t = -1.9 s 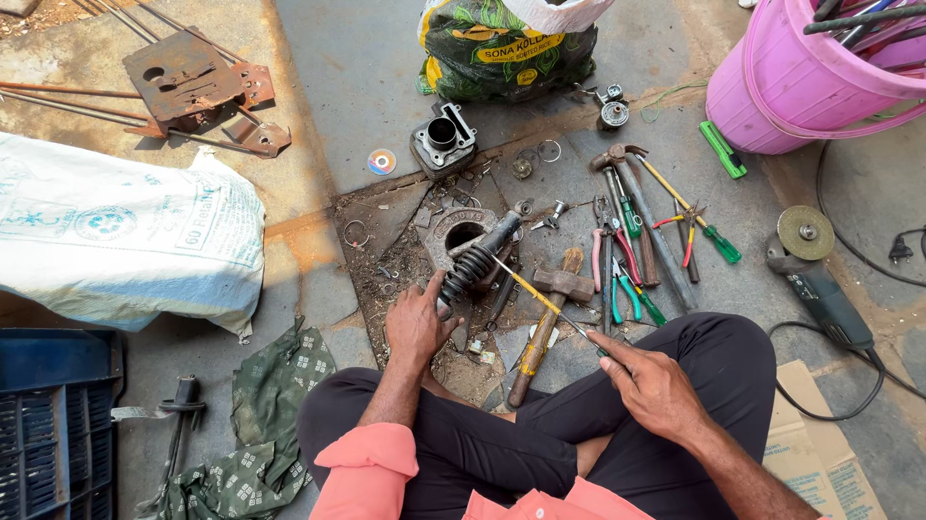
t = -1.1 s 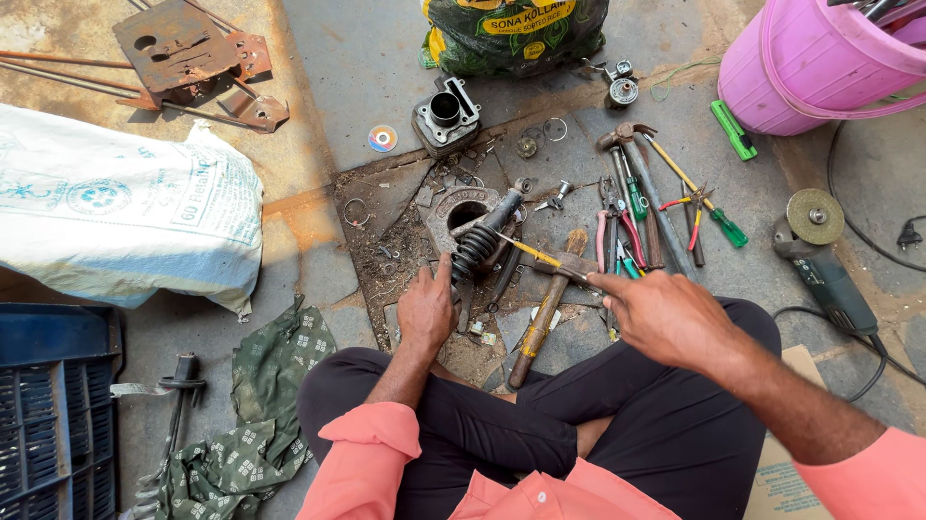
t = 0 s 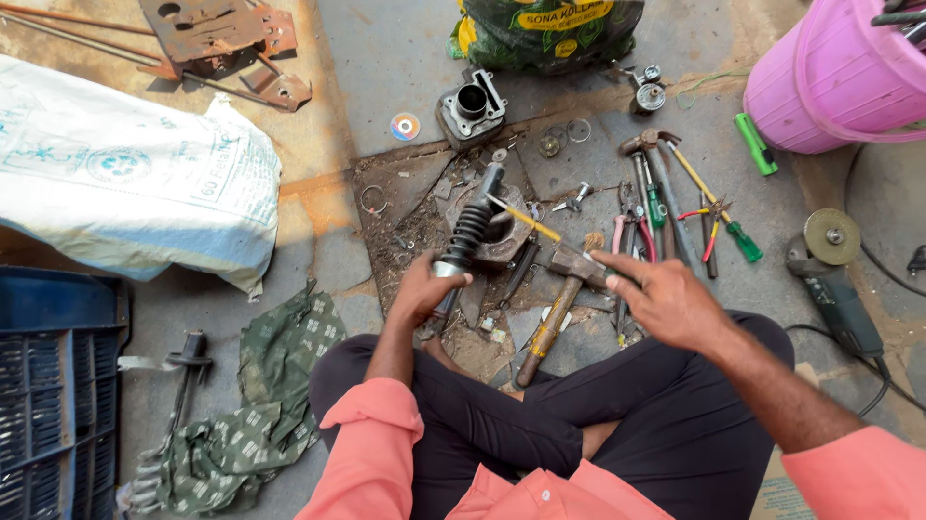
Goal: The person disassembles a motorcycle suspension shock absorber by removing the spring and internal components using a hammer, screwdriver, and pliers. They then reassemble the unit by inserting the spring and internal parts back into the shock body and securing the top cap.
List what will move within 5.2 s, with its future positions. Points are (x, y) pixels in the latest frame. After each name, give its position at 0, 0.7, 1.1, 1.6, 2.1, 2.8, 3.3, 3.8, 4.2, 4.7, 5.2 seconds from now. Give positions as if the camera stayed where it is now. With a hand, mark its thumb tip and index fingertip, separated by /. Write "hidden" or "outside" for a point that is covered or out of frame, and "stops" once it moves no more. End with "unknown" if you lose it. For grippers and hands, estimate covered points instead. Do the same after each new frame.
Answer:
shock absorber with black coil spring: (467, 234) (447, 251) (442, 258) (450, 260) (481, 240) (460, 257) (556, 236) (538, 239) (587, 174) (550, 149) (529, 142)
long screwdriver with yellow shaft: (551, 235) (539, 272) (534, 262) (550, 257) (619, 224) stops
left hand: (463, 284)/(441, 264) (444, 280)/(441, 286) (457, 293)/(448, 284) (452, 303)/(434, 273) (475, 297)/(464, 249) (489, 306)/(496, 276) (581, 242)/(627, 219) (425, 278)/(421, 268) (409, 264)/(408, 260) (402, 263)/(403, 262) (403, 268)/(403, 266)
right hand: (604, 284)/(596, 257) (581, 328)/(570, 298) (579, 320)/(566, 291) (601, 311)/(583, 282) (652, 276)/(664, 251) (501, 332)/(515, 307) (579, 253)/(659, 194) (517, 211)/(555, 161) (565, 172)/(633, 115) (538, 161)/(591, 90) (510, 149)/(579, 59)

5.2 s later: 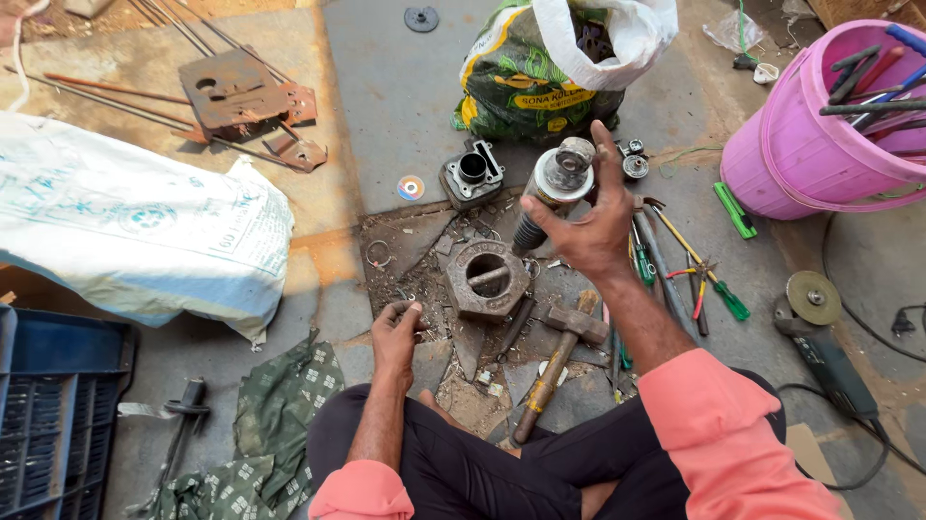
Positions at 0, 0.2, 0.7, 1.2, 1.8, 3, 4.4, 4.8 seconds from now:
shock absorber with black coil spring: (550, 195) (544, 202) (546, 215) (550, 229) (534, 263) (523, 270) (506, 262) (494, 278)
left hand: (417, 305)/(417, 303) (419, 304)/(420, 305) (424, 309)/(423, 308) (409, 291)/(435, 283) (479, 329)/(458, 312) (479, 334)/(469, 324) (481, 337)/(465, 321) (467, 341)/(450, 323)
right hand: (532, 200)/(598, 126) (522, 204)/(564, 152) (522, 209)/(553, 160) (620, 187)/(608, 183) (589, 220)/(585, 214) (522, 274)/(504, 258) (503, 278)/(497, 278) (578, 324)/(587, 320)

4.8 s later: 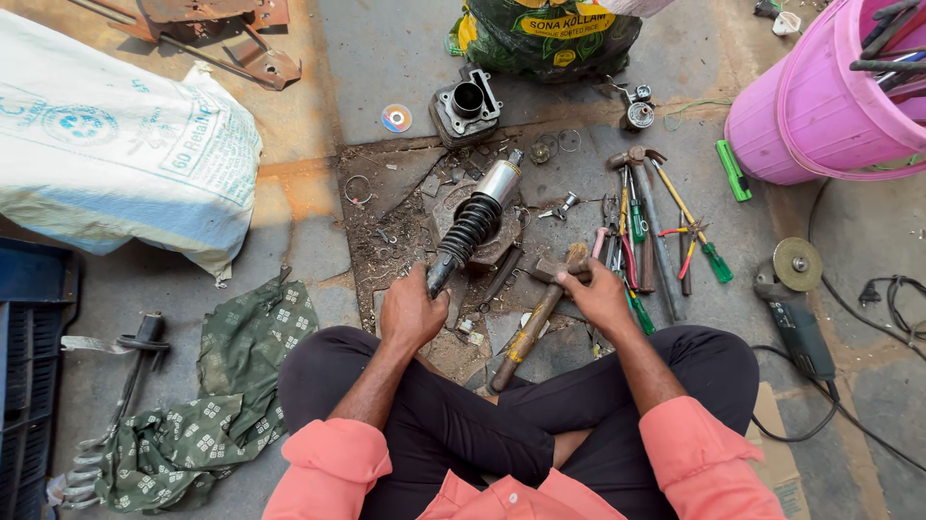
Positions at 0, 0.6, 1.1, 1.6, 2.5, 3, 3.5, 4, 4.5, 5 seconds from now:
shock absorber with black coil spring: (475, 225) (482, 225) (502, 184) (513, 158) (480, 171) (462, 176) (470, 163) (469, 163) (475, 165) (466, 156)
flat steel chisel: (609, 256) (609, 256) (609, 256) (609, 256) (609, 256) (598, 282) (622, 178) (676, 134) (682, 117) (598, 117)
left hand: (444, 291)/(426, 272) (440, 250)/(431, 223) (491, 168)/(475, 123) (531, 186)/(503, 107) (491, 200)/(478, 155) (480, 199)/(445, 149) (481, 194)/(454, 148) stops
right hand: (560, 275)/(569, 271) (583, 285)/(590, 281) (589, 277)/(596, 273) (532, 314)/(554, 320) (599, 273)/(612, 271) (599, 245)/(620, 245) (680, 158)/(671, 138) (670, 144)/(728, 117) (661, 131)/(727, 104) (626, 130)/(685, 121)

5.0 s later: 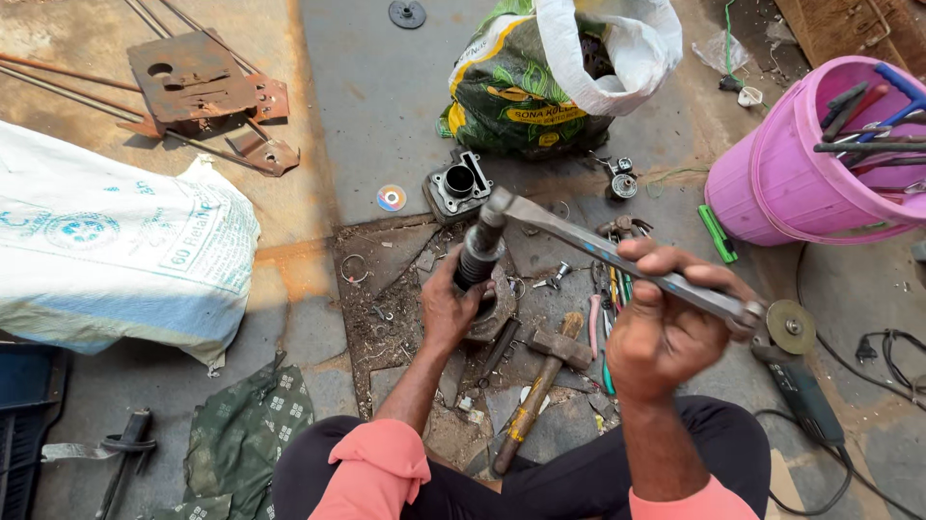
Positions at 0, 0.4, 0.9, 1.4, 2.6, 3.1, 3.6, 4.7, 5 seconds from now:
shock absorber with black coil spring: (479, 254) (484, 265) (482, 266) (483, 273) (486, 271) (492, 265) stops
flat steel chisel: (625, 260) (692, 286) (660, 257) (658, 206) (595, 258) (662, 264) (610, 243) (620, 316) (667, 311)
right hand: (651, 272)/(705, 268) (743, 278)/(743, 275) (723, 306)/(699, 321) (723, 250)/(695, 290) (644, 271)/(617, 301) (751, 297)/(691, 338) (656, 292)/(639, 325) (669, 341)/(636, 368) (758, 334)/(692, 357)

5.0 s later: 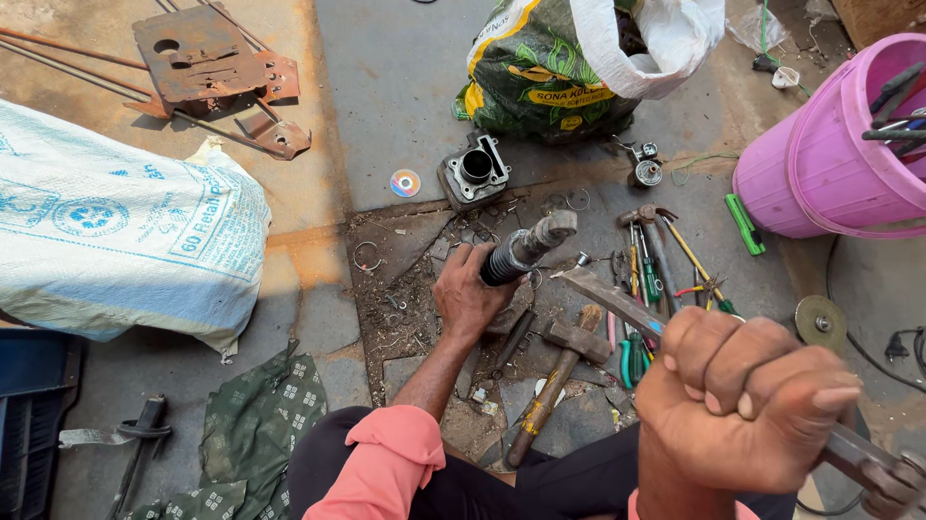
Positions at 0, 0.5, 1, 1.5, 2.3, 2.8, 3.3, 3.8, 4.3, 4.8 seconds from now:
shock absorber with black coil spring: (511, 259) (518, 278) (506, 264) (493, 272) (483, 281) (457, 294) (493, 341) (444, 279) (447, 285) (514, 271)
flat steel chisel: (723, 368) (629, 355) (677, 349) (658, 356) (649, 367) (634, 375) (630, 371) (629, 367) stops
left hand: (522, 285)/(496, 252) (519, 289)/(496, 262) (521, 291)/(494, 251) (517, 299)/(500, 257) (521, 298)/(503, 272) (494, 302)/(475, 277) (519, 334)/(511, 305) (485, 274)/(458, 269) (480, 299)/(456, 277) (498, 282)/(477, 271)
right hand: (816, 371)/(733, 388) (687, 349)/(650, 380) (685, 314)/(680, 350) (675, 313)/(681, 313) (654, 329)/(668, 328) (638, 337)/(664, 333) (635, 333)/(659, 326) (635, 326)/(660, 323) (566, 328)/(585, 300) (494, 276)/(521, 249)

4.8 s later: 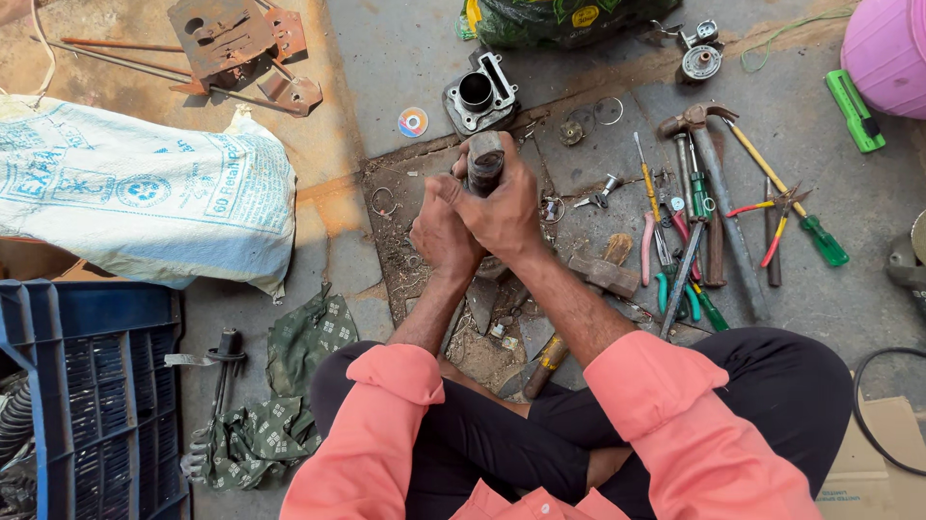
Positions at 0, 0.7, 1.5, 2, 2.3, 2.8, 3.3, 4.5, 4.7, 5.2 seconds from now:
shock absorber with black coil spring: (482, 181) (552, 182) (619, 303) (613, 274) (576, 252) (555, 251) (532, 249) (522, 218) (496, 213) (492, 247)
left hand: (483, 197)/(456, 186) (451, 263)/(447, 238) (419, 334)/(431, 359) (528, 333)/(492, 281) (534, 319)/(509, 272) (515, 330)/(498, 284) (505, 313)/(490, 276) (507, 299)/(485, 261) (492, 289)/(461, 262) (457, 309)/(441, 277)
right hand: (437, 184)/(468, 153) (622, 90)/(616, 119) (805, 235)/(782, 249) (744, 218)/(740, 191) (627, 181)/(630, 158) (611, 183)/(614, 148) (581, 165)/(590, 179) (624, 191)/(629, 166) (683, 221)/(687, 211) (659, 265)/(657, 261)

